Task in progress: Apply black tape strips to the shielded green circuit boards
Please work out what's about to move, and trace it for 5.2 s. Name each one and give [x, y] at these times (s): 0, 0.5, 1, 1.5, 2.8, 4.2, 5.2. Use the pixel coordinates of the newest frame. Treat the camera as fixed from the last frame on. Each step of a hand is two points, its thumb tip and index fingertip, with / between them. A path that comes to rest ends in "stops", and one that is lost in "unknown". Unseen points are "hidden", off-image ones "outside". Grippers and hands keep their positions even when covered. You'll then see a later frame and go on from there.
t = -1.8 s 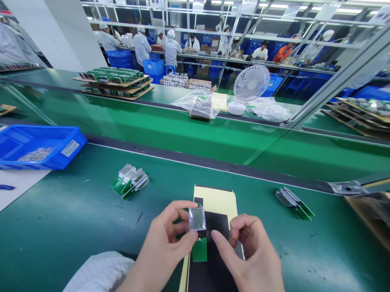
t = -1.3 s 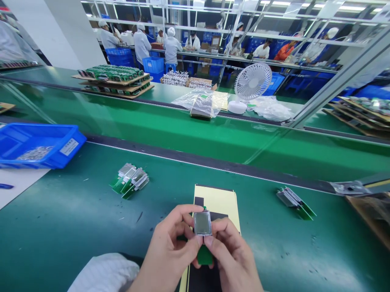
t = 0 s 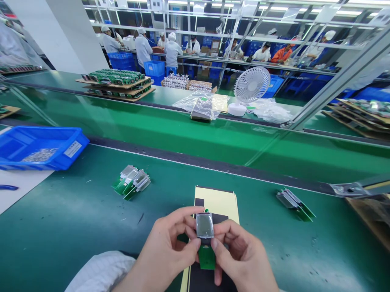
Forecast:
shielded green circuit board: [206, 237] [206, 239] [204, 230] [207, 232] [209, 236] [290, 208] [290, 208]
left hand: [206, 241]/[207, 213] [206, 242]/[207, 217] [208, 236]/[205, 208] [210, 232]/[206, 207] [209, 237]/[207, 211] [191, 208]/[192, 182] [191, 212]/[195, 183]
right hand: [209, 235]/[207, 238] [208, 233]/[208, 241] [206, 234]/[209, 230] [211, 233]/[211, 231] [219, 227]/[214, 229] [246, 203]/[243, 193] [213, 208]/[201, 192]

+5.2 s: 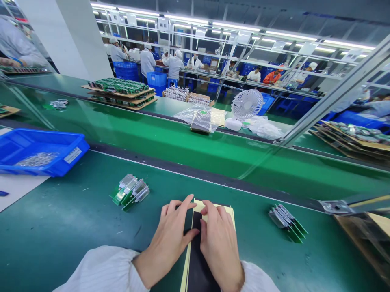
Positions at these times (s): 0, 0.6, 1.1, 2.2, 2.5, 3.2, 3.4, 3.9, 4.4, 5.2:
shielded green circuit board: [138, 195] [138, 195] [138, 195] [186, 222] [201, 235] [203, 240] [203, 240] [199, 238] [204, 246] [205, 247]
black tape strip: hidden [198, 217] [202, 220] [216, 232] [204, 252] [203, 243] [203, 244] [201, 242] [204, 250] [205, 251]
left hand: [188, 225]/[194, 195] [187, 226]/[195, 197] [195, 224]/[198, 217] [187, 216]/[187, 198] [200, 259]/[204, 211] [206, 261]/[207, 216] [210, 251]/[208, 216] [206, 236]/[201, 218] [209, 245]/[207, 224] [206, 245]/[208, 217]
right hand: [211, 222]/[200, 205] [207, 215]/[201, 202] [210, 211]/[215, 207] [223, 232]/[228, 244] [213, 248]/[216, 259] [211, 241]/[212, 254] [211, 242]/[212, 253] [210, 241]/[218, 242] [206, 244]/[207, 248] [210, 244]/[208, 247]

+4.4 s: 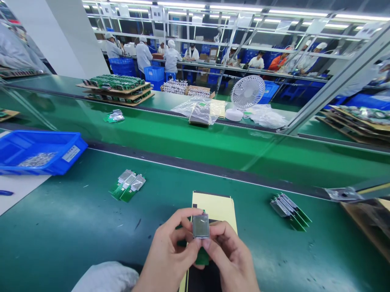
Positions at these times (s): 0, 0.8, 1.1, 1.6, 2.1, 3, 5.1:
bunch of shielded green circuit boards: [115, 117] [115, 117] [115, 117] [115, 117] [115, 117] [115, 117] [197, 129]
left hand: [206, 235]/[205, 215] [202, 235]/[205, 208] [199, 239]/[204, 213] [204, 235]/[206, 212] [206, 236]/[202, 214] [211, 236]/[204, 217] [197, 124]/[192, 120]

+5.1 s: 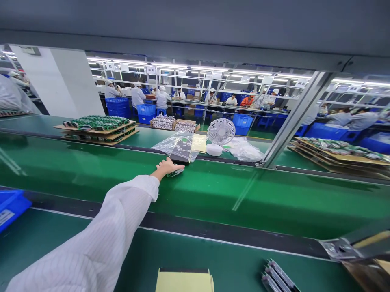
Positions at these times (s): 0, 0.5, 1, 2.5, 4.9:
bunch of shielded green circuit boards: [175, 171] [187, 179] [174, 212] outside outside
left hand: [176, 164]/[172, 160] [191, 175]/[188, 171] [169, 222]/[177, 205] outside outside

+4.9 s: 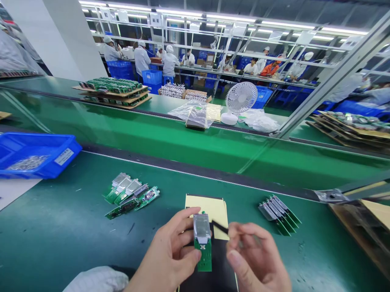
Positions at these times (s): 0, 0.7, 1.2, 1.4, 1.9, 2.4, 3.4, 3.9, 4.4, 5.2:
shielded green circuit board: [203, 241] [204, 250] [201, 240] [203, 240] [203, 241] [202, 243] [202, 246] [203, 249] [204, 253] [205, 248]
black tape strip: hidden [211, 220] [214, 247] [211, 246] [203, 244] [204, 247] [203, 250] [203, 252] [204, 258] [204, 252]
left hand: [206, 254]/[204, 212] [207, 265]/[211, 229] [211, 253]/[203, 214] [208, 263]/[202, 210] [209, 261]/[205, 213] [208, 242]/[203, 218] [203, 243]/[206, 223] [200, 245]/[204, 219] [203, 257]/[205, 228] [206, 248]/[203, 223]

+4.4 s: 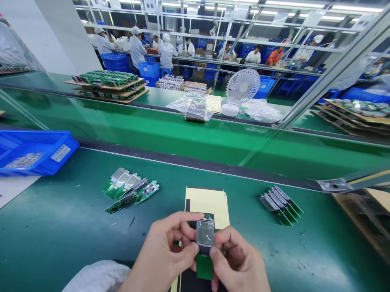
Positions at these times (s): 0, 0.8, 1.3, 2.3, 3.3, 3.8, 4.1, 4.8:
shielded green circuit board: [205, 245] [205, 241] [206, 240] [206, 241] [269, 208] [270, 212] stops
black tape strip: [205, 250] [205, 244] [206, 242] [206, 244] hidden hidden hidden hidden
left hand: [204, 249]/[206, 220] [207, 240]/[203, 215] [208, 239]/[204, 213] [206, 231]/[203, 214] [197, 231]/[202, 222] [190, 239]/[198, 221] stops
right hand: [208, 241]/[210, 249] [208, 242]/[211, 243] [211, 238]/[212, 241] [214, 234]/[211, 236] [271, 206]/[274, 206] [221, 223]/[214, 211] [222, 224]/[212, 212] [218, 211]/[212, 203]

